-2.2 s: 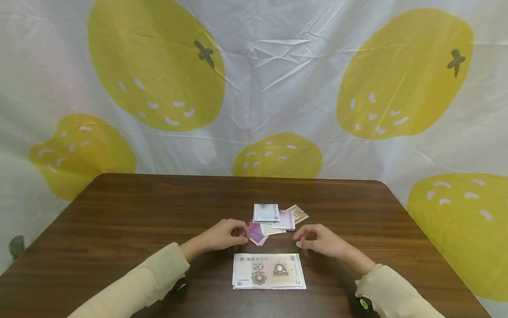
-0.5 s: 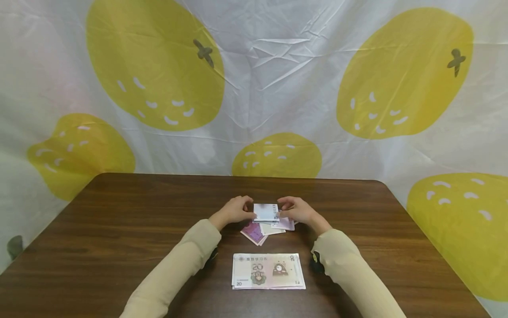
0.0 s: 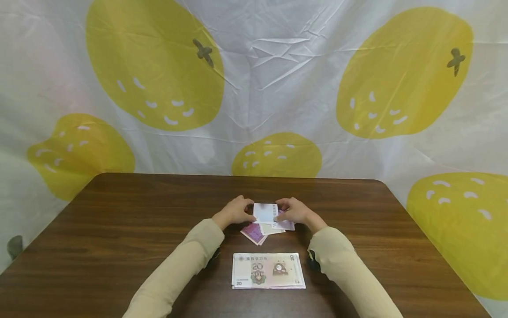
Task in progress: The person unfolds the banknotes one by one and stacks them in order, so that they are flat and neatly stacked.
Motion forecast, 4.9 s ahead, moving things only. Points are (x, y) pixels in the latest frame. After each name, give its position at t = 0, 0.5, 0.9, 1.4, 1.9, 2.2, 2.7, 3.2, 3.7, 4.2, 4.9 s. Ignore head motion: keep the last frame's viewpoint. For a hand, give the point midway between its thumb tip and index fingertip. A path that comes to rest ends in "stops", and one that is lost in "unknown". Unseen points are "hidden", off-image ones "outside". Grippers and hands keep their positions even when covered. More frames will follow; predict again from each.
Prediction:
blue 10 banknote: (266, 213) (266, 213) (266, 211) (267, 204) (269, 206) (269, 214) (266, 223) (267, 226) (269, 233) stops
left hand: (257, 209) (258, 212) (258, 207) (258, 205) (260, 208) (261, 205) (265, 204) (269, 205) (269, 212) (267, 215) (264, 211)
right hand: (278, 208) (280, 207) (280, 205) (281, 205) (283, 205) (282, 208) (280, 214) (280, 216) (280, 220) (280, 220) (283, 215)

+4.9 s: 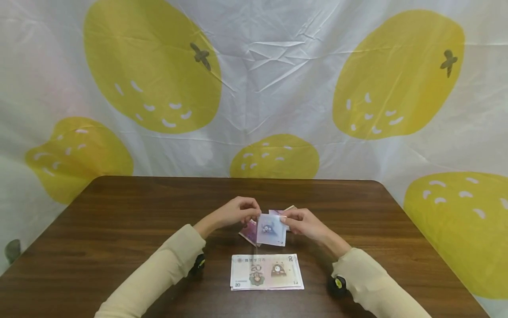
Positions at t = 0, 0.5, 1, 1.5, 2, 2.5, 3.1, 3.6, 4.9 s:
blue 10 banknote: (268, 231) (267, 237) (267, 246) (266, 260) (265, 267) stops
left hand: (262, 212) (261, 219) (255, 228) (253, 242) (250, 249) (250, 251) (249, 246) (256, 220) (273, 214)
right hand: (281, 216) (288, 221) (289, 227) (286, 239) (287, 247) (287, 249) (288, 245) (296, 218) (291, 214)

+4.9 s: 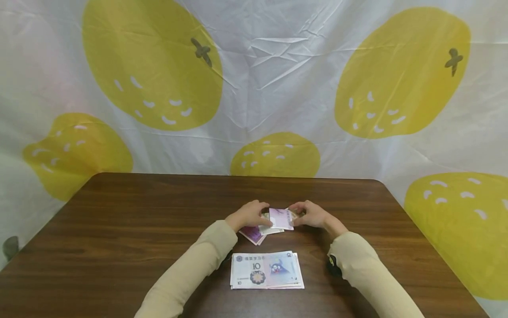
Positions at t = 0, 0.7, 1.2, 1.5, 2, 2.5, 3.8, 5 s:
light purple 5 banknote: (281, 219) (282, 219) (282, 220) (279, 220) (277, 211) (279, 210) (275, 229) (267, 241)
left hand: (274, 212) (273, 213) (273, 211) (273, 209) (267, 208) (267, 211) (271, 210) (261, 223)
right hand: (291, 213) (293, 213) (293, 210) (292, 210) (290, 212) (291, 210) (287, 220) (290, 224)

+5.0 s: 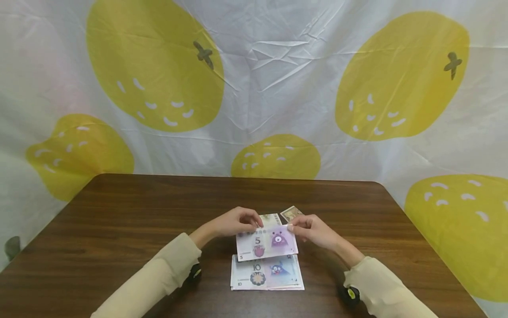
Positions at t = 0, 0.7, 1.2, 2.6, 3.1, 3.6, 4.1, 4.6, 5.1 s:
light purple 5 banknote: (267, 242) (266, 258) (265, 266) (265, 271) stops
left hand: (261, 224) (253, 240) (251, 247) (251, 248) (255, 222) (258, 215) (264, 216) (264, 218) (264, 220)
right hand: (290, 225) (287, 237) (287, 245) (287, 247) (290, 225) (287, 216) (284, 215) (281, 216) (280, 218)

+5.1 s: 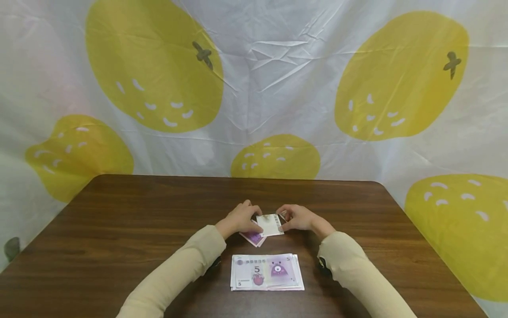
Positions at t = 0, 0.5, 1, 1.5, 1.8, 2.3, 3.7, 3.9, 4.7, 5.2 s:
pale green 1 banknote: (271, 225) (270, 225) (271, 223) (271, 224) (273, 217) (274, 212) (274, 227) (273, 228) (268, 241) (270, 246)
left hand: (264, 220) (263, 219) (263, 215) (262, 212) (262, 210) (261, 210) (265, 213) (265, 212) (263, 220) (260, 227)
right hand: (280, 218) (280, 217) (282, 219) (283, 217) (285, 215) (286, 213) (285, 218) (286, 218) (288, 222) (291, 228)

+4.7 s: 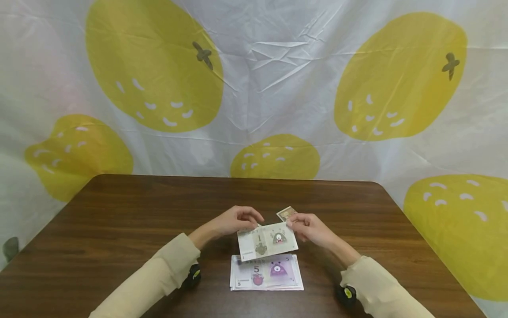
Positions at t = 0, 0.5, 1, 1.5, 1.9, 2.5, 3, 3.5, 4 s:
pale green 1 banknote: (268, 241) (270, 246) (267, 260) (266, 269) stops
left hand: (262, 220) (259, 227) (252, 242) (250, 250) (247, 251) (246, 252) (247, 242) (246, 224) (247, 229)
right hand: (288, 222) (291, 228) (289, 239) (287, 249) (287, 250) (287, 252) (287, 243) (281, 224) (274, 226)

